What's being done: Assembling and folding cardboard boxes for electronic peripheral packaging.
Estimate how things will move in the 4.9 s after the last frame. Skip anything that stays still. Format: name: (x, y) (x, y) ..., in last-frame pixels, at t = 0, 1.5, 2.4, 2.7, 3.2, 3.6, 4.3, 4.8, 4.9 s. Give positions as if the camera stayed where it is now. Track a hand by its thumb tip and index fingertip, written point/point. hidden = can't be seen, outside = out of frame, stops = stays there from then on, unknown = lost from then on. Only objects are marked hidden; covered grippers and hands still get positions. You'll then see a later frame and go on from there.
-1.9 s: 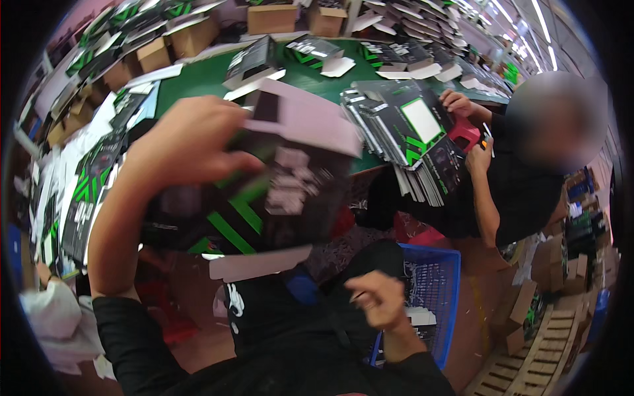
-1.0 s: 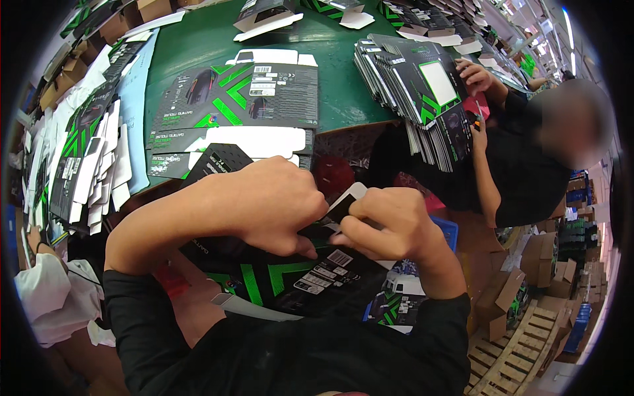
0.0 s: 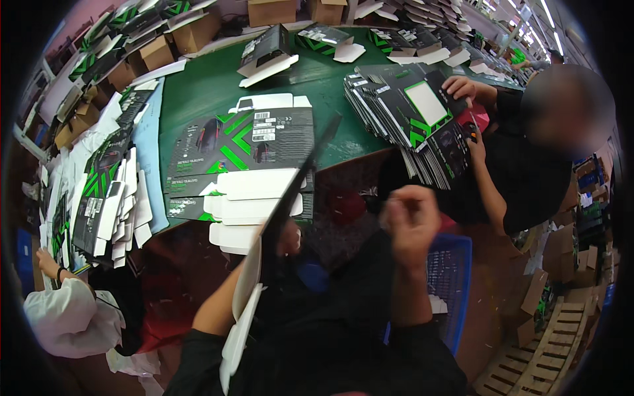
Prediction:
black and green mouse box: (272, 238) (250, 241) (202, 230) (224, 231) (329, 234) (315, 269) (340, 258) (306, 278) (303, 278)
small yellow-handled blade tool: hidden (381, 209) hidden hidden (463, 204) (442, 237) (373, 317) hidden hidden
white tape backing strip: hidden (364, 192) (317, 236) hidden hidden hidden hidden hidden hidden
left hand: (256, 211)/(271, 225) (299, 276)/(293, 282) (253, 263)/(249, 265) (244, 229)/(250, 244) (274, 196)/(252, 210) (315, 248)/(288, 255) (312, 325)/(304, 283) (274, 293)/(274, 268) (273, 291)/(273, 261)
right hand: (396, 199)/(403, 196) (360, 197)/(371, 198) (332, 247)/(341, 246) (357, 246)/(373, 211) (432, 190)/(438, 185) (328, 269)/(348, 239) (338, 311)/(358, 288) (341, 286)/(330, 269) (333, 282)/(333, 267)

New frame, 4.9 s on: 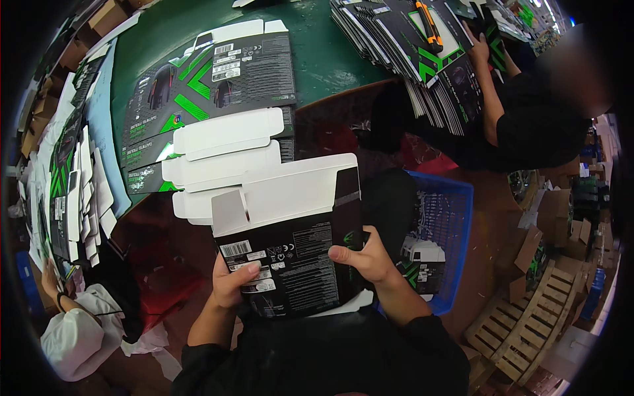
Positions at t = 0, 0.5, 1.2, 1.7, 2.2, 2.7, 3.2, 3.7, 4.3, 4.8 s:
black and green mouse box: (290, 247) (307, 257) (289, 263) (286, 259) (282, 259) (284, 262) (283, 259) (278, 259) (280, 265) (172, 32)
small yellow-handled blade tool: hidden hidden (348, 256) (346, 254) (341, 249) hidden hidden hidden (351, 250) (380, 227)
left hand: (257, 268)/(253, 230) (291, 269)/(272, 241) (262, 277)/(239, 257) (256, 277)/(251, 260) (251, 284)/(256, 273) (262, 292)/(263, 278) (265, 281)/(258, 270) (267, 280)/(253, 263) (275, 308)/(255, 282) (129, 42)/(130, 54)
right hand: (327, 252)/(325, 228) (340, 252)/(334, 237) (324, 272)/(343, 240) (326, 255)/(320, 236) (323, 252)/(313, 242) (327, 274)/(313, 259) (304, 273)/(302, 250) (307, 270)/(305, 253) (331, 266)/(327, 236) (375, 216)/(367, 213)

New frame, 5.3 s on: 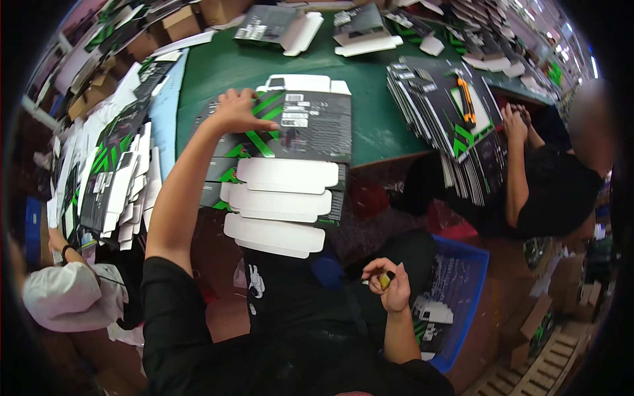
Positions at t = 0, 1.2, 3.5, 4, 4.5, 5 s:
black and green mouse box: (272, 124) (278, 280) (280, 248) (266, 240) (263, 243) (191, 225)
small yellow-handled blade tool: (382, 281) hidden hidden (410, 228) (397, 240) hidden
white tape backing strip: hidden hidden (358, 254) (395, 199) (383, 228) (371, 223)
left hand: (272, 133)/(249, 95) (298, 292)/(300, 263) (246, 278)/(245, 278) (322, 287)/(313, 285) (317, 283)/(311, 286) (262, 245)/(252, 253)
right hand: (404, 261)/(367, 269) (345, 271)/(358, 265) (360, 251)/(389, 257) (388, 206)/(401, 209) (371, 222)/(396, 223) (361, 235)/(379, 234)

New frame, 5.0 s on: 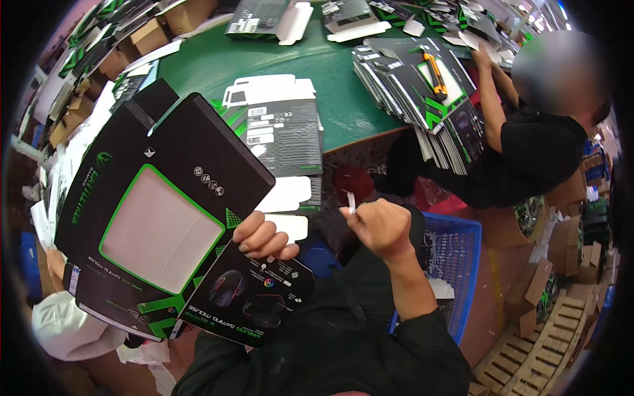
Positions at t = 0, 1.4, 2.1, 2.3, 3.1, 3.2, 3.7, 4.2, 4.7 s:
black and green mouse box: (173, 223) (275, 256) (317, 253) (322, 253) (313, 280) (312, 285) (305, 282) (299, 280) (299, 279)
small yellow-handled blade tool: hidden hidden hidden (375, 260) (367, 266) (366, 267) (361, 271) hidden hidden
left hand: (245, 235)/(236, 244) (281, 234)/(254, 233) (280, 293)/(274, 243) (278, 286)/(277, 241) (292, 286)/(289, 271) (284, 287)/(275, 270) (285, 289)/(279, 270) (277, 312)/(284, 293) (282, 314)/(281, 299)
right hand: (344, 216)/(361, 213) (315, 258)/(325, 215) (371, 264)/(380, 227) (363, 277)/(339, 252) (342, 282)/(351, 276) (341, 284)/(353, 267) (334, 278)/(339, 261) (340, 280)/(328, 273) (331, 279)/(327, 272)

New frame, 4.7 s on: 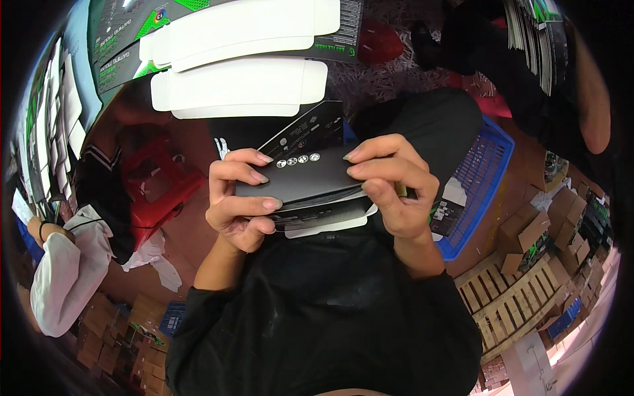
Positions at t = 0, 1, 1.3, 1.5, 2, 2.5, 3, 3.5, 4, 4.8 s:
black and green mouse box: (309, 180) (308, 181) (312, 175) (307, 167) hidden hidden hidden hidden hidden hidden
black and green mouse box: (228, 20) (228, 20) (228, 20) (228, 20) (228, 20) outside outside (260, 104) (303, 144) (214, 86)
small yellow-handled blade tool: hidden (392, 197) (396, 186) (398, 180) (429, 148) (344, 195) (389, 173) hidden hidden hidden
left hand: (277, 235)/(275, 205) (296, 213)/(273, 204) (287, 206)/(270, 193) (282, 210)/(259, 180) unknown
right hand: (362, 182)/(356, 167) (343, 202)/(351, 167) (342, 197)/(350, 173) (344, 187)/(361, 163) (484, 126)/(417, 123) (336, 193)/(323, 196) (383, 175)/(371, 164) (460, 83)/(500, 80) (426, 115)/(460, 110) (577, 149)/(585, 154)

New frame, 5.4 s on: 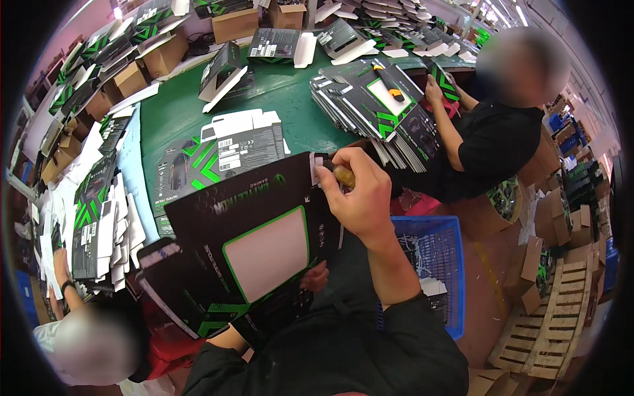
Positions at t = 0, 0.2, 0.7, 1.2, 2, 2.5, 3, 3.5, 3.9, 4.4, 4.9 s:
black and green mouse box: (253, 252) (253, 259) (231, 240) (234, 240) (224, 237) (285, 222) (294, 272) (306, 253) (296, 279) stops
small yellow-handled blade tool: (343, 175) (353, 191) (369, 221) (359, 209) (378, 204) (386, 201) (379, 229) (365, 273) (346, 267) (350, 262) (355, 256)
white tape backing strip: (316, 166) (325, 178) (352, 207) (342, 198) (319, 198) hidden hidden hidden hidden hidden hidden
left hand: (304, 263)/(303, 268) (299, 262)/(300, 267) (287, 271)/(288, 275) (296, 272)/(291, 274) (274, 244)/(270, 251) (212, 192)/(220, 214) (298, 246)/(280, 240) (303, 295)/(292, 266) (276, 301)/(270, 272) (265, 297)/(265, 271) (264, 294)/(264, 264)
right hand: (321, 169)/(339, 166) (327, 186)/(347, 181) (345, 212)/(357, 213) (337, 205)/(354, 202) (314, 212)/(329, 219) (363, 207)/(398, 171) (320, 268)/(337, 242) (330, 272)/(346, 250) (334, 277)/(317, 263) (320, 290)/(311, 277) (343, 268)/(335, 237)

